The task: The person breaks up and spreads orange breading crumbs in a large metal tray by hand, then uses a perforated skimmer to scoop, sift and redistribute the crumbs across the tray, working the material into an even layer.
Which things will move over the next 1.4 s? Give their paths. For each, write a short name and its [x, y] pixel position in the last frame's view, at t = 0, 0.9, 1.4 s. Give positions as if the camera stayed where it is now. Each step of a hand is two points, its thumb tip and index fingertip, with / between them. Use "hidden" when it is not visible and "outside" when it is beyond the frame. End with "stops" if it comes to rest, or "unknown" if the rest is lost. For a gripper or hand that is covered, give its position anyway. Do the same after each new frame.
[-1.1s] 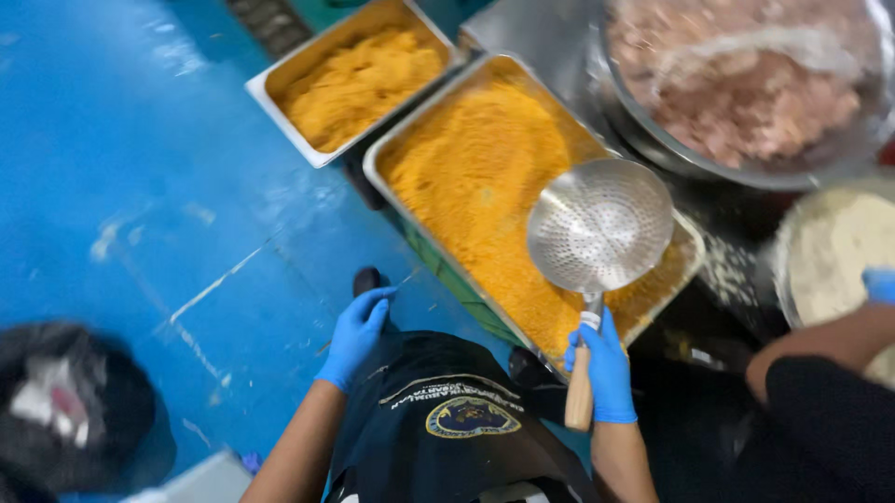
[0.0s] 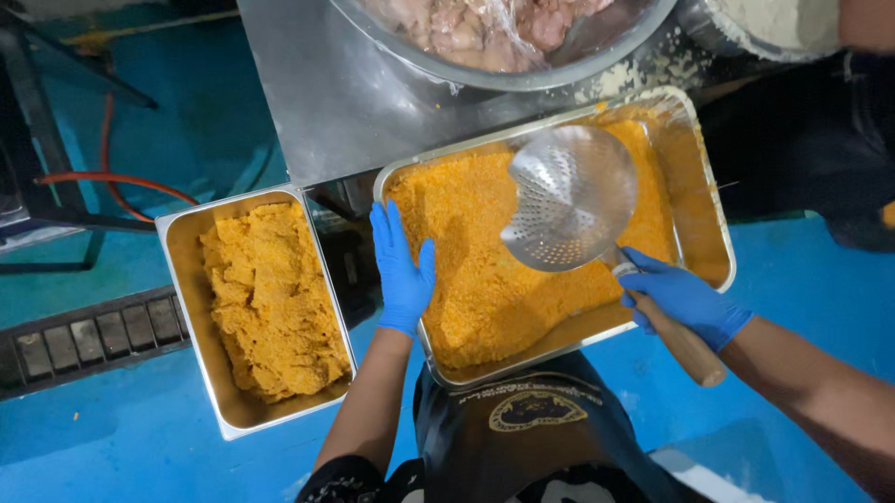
perforated metal skimmer with wooden handle: [580, 210] [498, 225] [518, 216]
orange breading crumbs: [482, 258] [454, 226] [484, 218]
left hand: [426, 242]/[387, 204] [434, 230]/[401, 196] [454, 272]/[430, 240]
right hand: [625, 277]/[620, 251] [564, 288]/[555, 262] [589, 284]/[573, 257]

